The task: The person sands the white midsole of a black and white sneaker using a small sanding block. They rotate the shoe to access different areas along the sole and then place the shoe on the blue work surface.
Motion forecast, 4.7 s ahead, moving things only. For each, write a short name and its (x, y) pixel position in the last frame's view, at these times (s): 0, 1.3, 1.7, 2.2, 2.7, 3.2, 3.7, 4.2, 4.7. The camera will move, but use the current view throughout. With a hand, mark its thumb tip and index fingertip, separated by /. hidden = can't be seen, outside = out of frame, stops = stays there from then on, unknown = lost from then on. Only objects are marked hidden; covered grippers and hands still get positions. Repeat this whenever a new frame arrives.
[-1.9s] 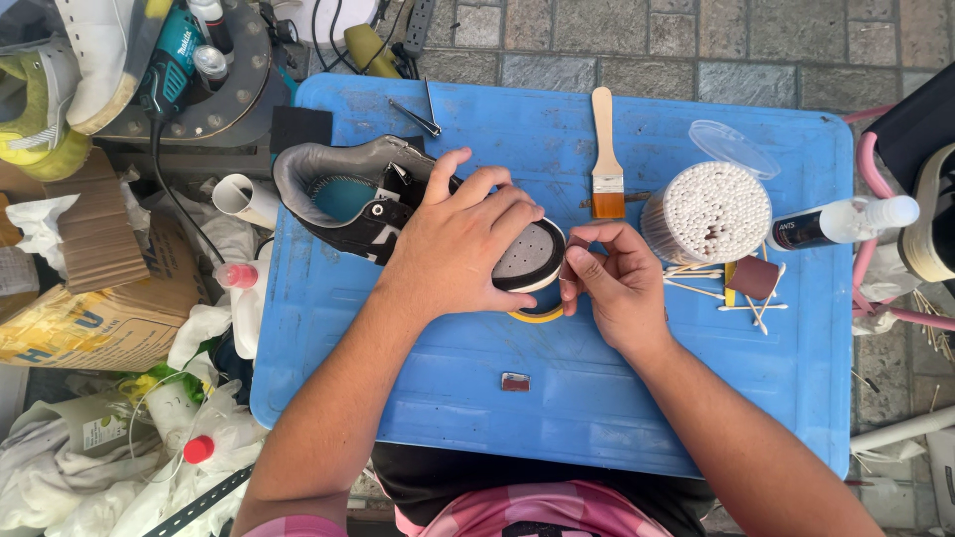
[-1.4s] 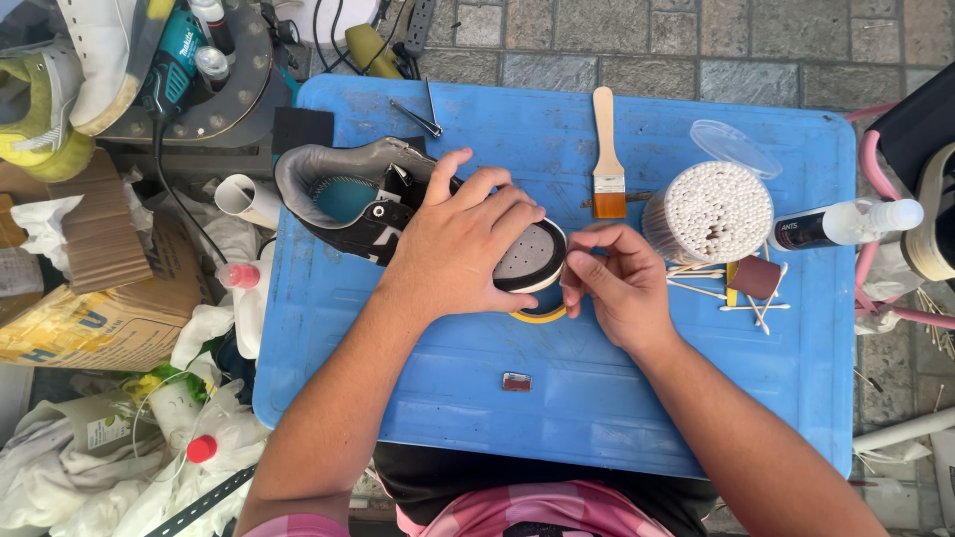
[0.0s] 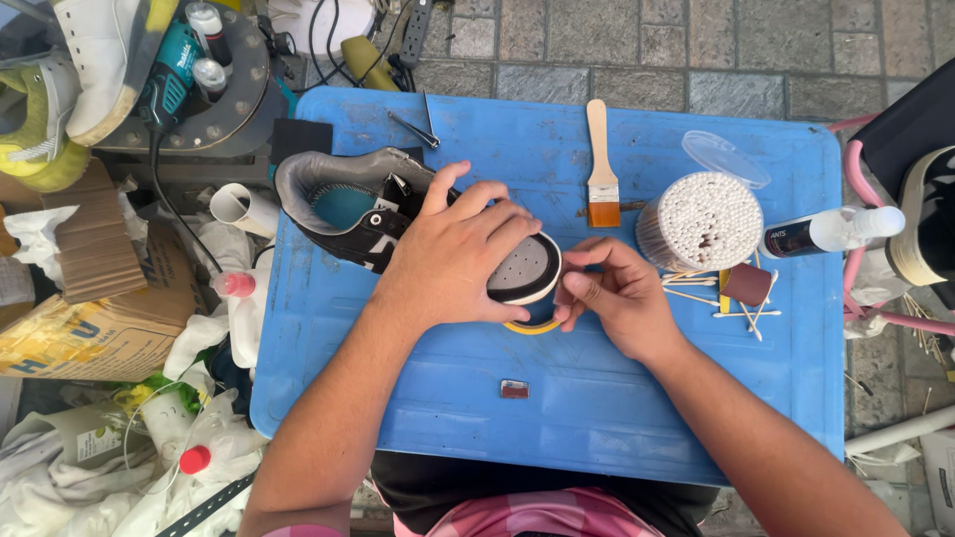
black and white sneaker: (410, 222) (458, 133) (474, 144) (491, 133) (497, 137) stops
small reddish-brown sanding block: (566, 273) (593, 270) (583, 275) (580, 268) (573, 271) (579, 263) (575, 267) (566, 278) (560, 286)
left hand: (519, 318)/(535, 227) (518, 237)/(574, 223) (527, 240)/(580, 221) (511, 244)/(589, 211) (529, 312)/(580, 215) (557, 291)/(577, 221) (555, 284)/(577, 220) (556, 292)/(575, 223) (554, 293)/(572, 224)
right hand: (574, 277)/(569, 262) (603, 277)/(599, 255) (593, 281)/(592, 259) (590, 272)/(589, 250) (586, 269)/(584, 254) (592, 257)/(595, 249) (589, 263)/(599, 254) (581, 270)/(592, 261) (573, 278)/(584, 269)

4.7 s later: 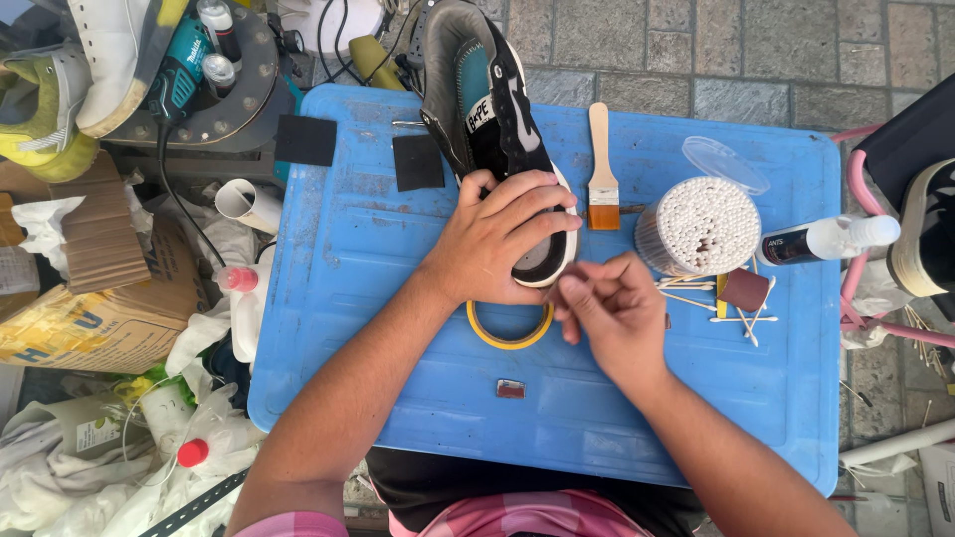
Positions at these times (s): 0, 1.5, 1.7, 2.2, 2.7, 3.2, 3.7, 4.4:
left hand: (553, 295)/(573, 226) (556, 290)/(573, 223) (563, 290)/(573, 223) (568, 297)/(576, 223) (572, 295)/(580, 216) stops
right hand: (573, 280)/(584, 271) (578, 281)/(591, 279) (572, 285)/(585, 283) (564, 292)/(575, 288) (572, 289)/(585, 287) (577, 287)/(592, 286) (570, 289)/(583, 287) (580, 277)/(598, 280)

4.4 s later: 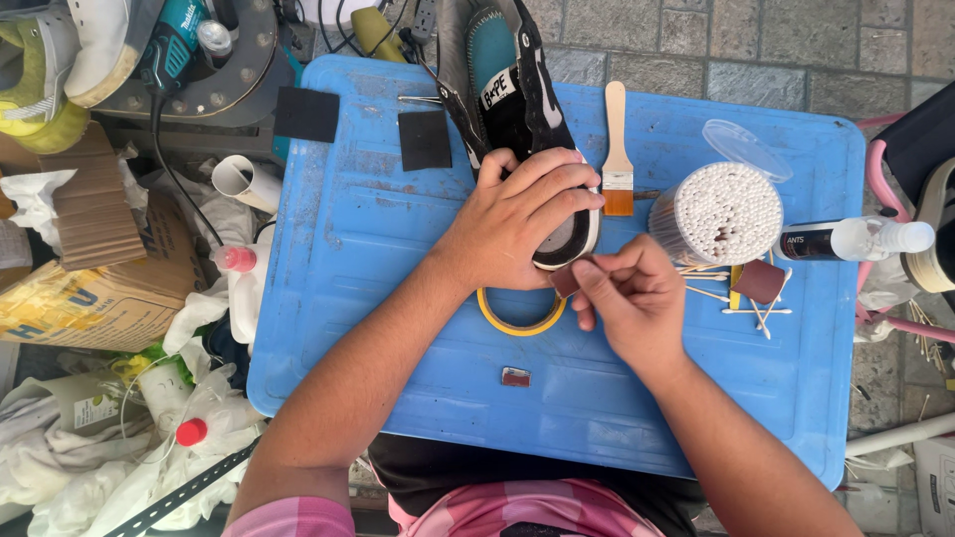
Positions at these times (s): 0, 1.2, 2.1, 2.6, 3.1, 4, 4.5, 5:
black and white sneaker: (518, 119) (515, 120) (488, 129) (476, 130) (488, 113) (551, 153) (532, 134) (534, 158)
small reddish-brown sanding block: (570, 277) (584, 278) (606, 257) (562, 291) (517, 354) (553, 264) stops
yellow tape roll: (522, 292) (522, 292) (522, 292) (522, 292) (481, 343) (490, 342) stops
left hand: (582, 281)/(594, 203) (562, 278)/(598, 200) (550, 289)/(548, 206) (528, 186)/(431, 125) (506, 182)/(458, 111) (529, 246)/(537, 192) (507, 215)/(487, 133) (489, 219)/(474, 134)
right hand: (587, 264)/(605, 267) (610, 271)/(624, 264) (625, 257)/(638, 252) (578, 299)/(590, 288) (530, 356)/(543, 345) (570, 246)/(571, 240) (563, 267)/(576, 241) (548, 290)/(567, 253)

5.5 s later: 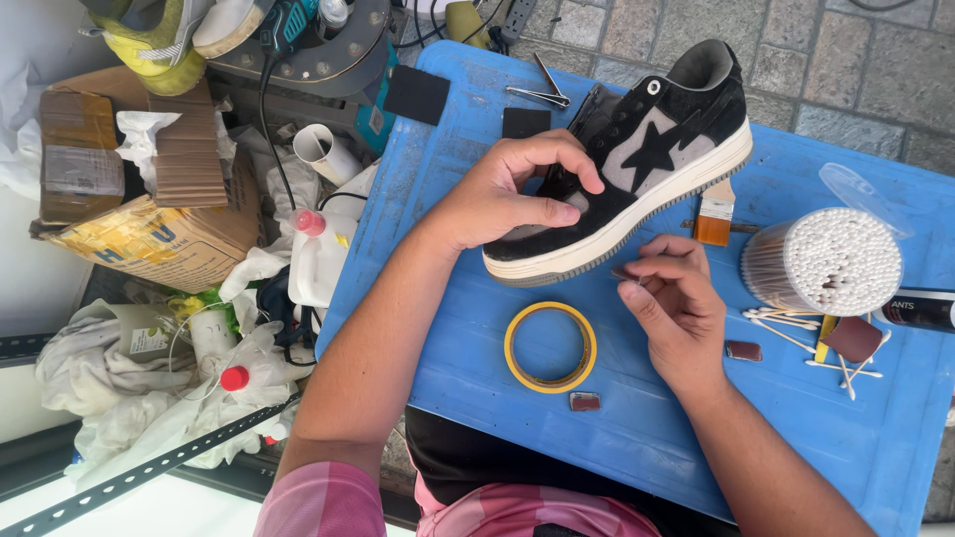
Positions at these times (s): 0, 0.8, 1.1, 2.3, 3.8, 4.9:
black and white sneaker: (624, 170) (599, 177) (602, 181) (611, 182) (579, 201) (569, 207)
small reddish-brown sanding block: (627, 276) (628, 287) (629, 228) (605, 239) (665, 231) (668, 219)
left hand: (577, 225)/(591, 193) (563, 218)/(529, 181) (568, 222)/(534, 185) (580, 222)/(543, 190) (534, 236)/(514, 201) (549, 252)/(603, 188)
right hand: (624, 290)/(631, 270) (635, 297)/(645, 280) (627, 248)/(638, 230) (587, 253)/(598, 231) (655, 241)/(670, 225) (657, 230)/(670, 212)

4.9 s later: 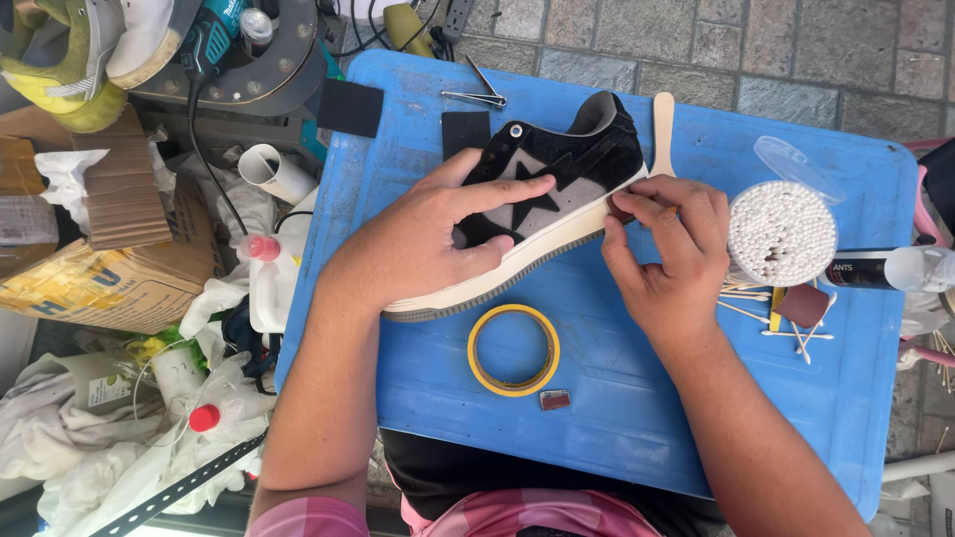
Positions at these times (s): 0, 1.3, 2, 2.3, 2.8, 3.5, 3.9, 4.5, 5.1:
black and white sneaker: (519, 206) (524, 206) (519, 200) (521, 203) (513, 206) (467, 228) (469, 234) stops
small reddish-brown sanding block: (619, 206) (526, 247) (543, 235) (552, 232) (607, 200) (620, 280) (599, 301) (613, 288) (608, 282)
left hand: (505, 253)/(550, 183) (509, 245)/(554, 179) (505, 239)/(545, 169) (509, 243)/(551, 173) (504, 249)/(552, 176) (421, 263)/(463, 216) (421, 268)/(464, 232) (443, 295)/(444, 257) (490, 293)/(450, 172)
right hand: (611, 218)/(620, 199) (534, 258)/(537, 238) (547, 247)/(551, 224) (555, 241)/(557, 222) (595, 216)/(601, 197) (630, 275)/(621, 261) (591, 297)/(601, 233) (594, 306)/(594, 274) (603, 307)/(611, 268)

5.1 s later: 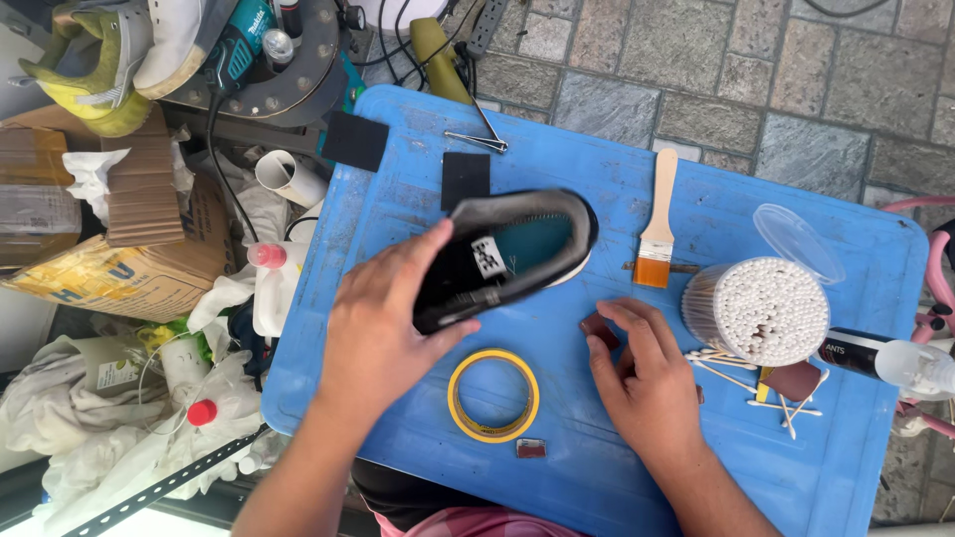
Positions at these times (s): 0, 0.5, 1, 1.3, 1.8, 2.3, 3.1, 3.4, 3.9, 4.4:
black and white sneaker: (470, 268) (460, 200) (513, 211) (537, 214) (606, 169) (607, 170) (533, 176) (534, 176) (576, 178) (580, 178)
small reddish-brown sanding block: (598, 330) (576, 361) stops
left hand: (481, 328)/(447, 211) (428, 229)/(430, 169) (478, 251)/(477, 231) (480, 248)/(489, 214) (480, 246)/(472, 163) (484, 268)/(471, 167) (384, 180)/(410, 157) (371, 176)/(405, 153) (413, 220)/(428, 153) (441, 233)/(433, 156)
right hand: (597, 346)/(608, 309) (584, 347)/(645, 268) (575, 262)/(631, 165) (599, 246)/(648, 188) (663, 227)/(699, 203) (662, 229)/(700, 204) (627, 252)/(656, 188) (628, 252)/(669, 191) (660, 236)/(671, 186) (668, 240)/(682, 190)

